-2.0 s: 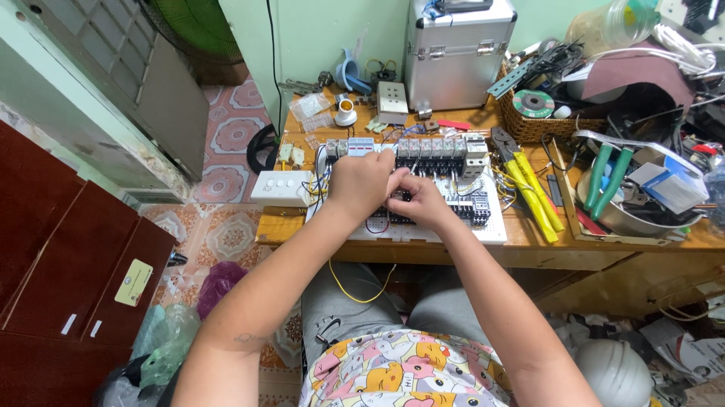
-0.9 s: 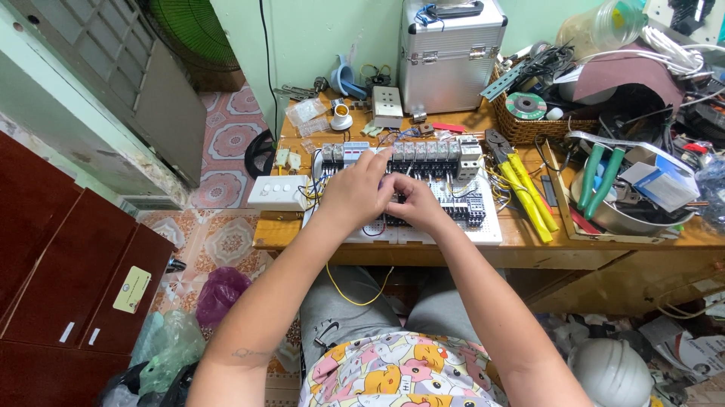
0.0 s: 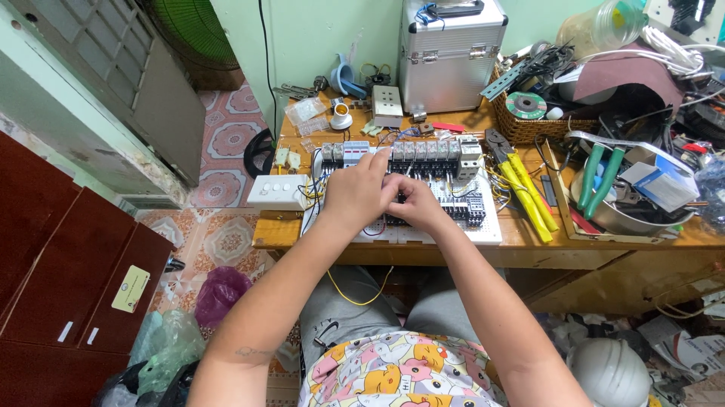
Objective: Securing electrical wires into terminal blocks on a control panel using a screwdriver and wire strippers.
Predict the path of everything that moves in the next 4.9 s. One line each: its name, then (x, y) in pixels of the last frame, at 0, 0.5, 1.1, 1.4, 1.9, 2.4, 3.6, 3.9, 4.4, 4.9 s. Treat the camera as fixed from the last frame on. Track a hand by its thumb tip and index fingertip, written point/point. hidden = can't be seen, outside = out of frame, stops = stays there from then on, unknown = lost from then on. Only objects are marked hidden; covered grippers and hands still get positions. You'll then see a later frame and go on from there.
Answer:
left hand: (393, 181)/(384, 153) (386, 183)/(385, 150) (382, 182)/(384, 152) (381, 182)/(384, 155) (376, 183)/(380, 161) (376, 191)/(387, 169) (385, 176)/(390, 155) (393, 173)/(389, 157) (386, 178)/(389, 151) (377, 174)/(378, 162)

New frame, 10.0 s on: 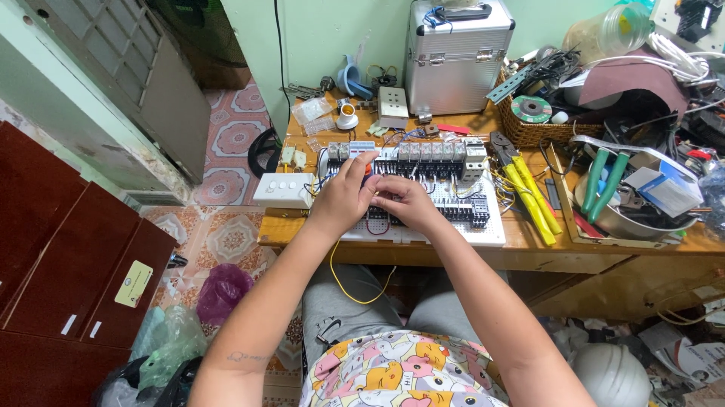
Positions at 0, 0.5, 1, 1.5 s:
left hand: (377, 177)/(377, 153) (369, 185)/(383, 158) (373, 184)/(389, 163) (383, 170)/(365, 164)

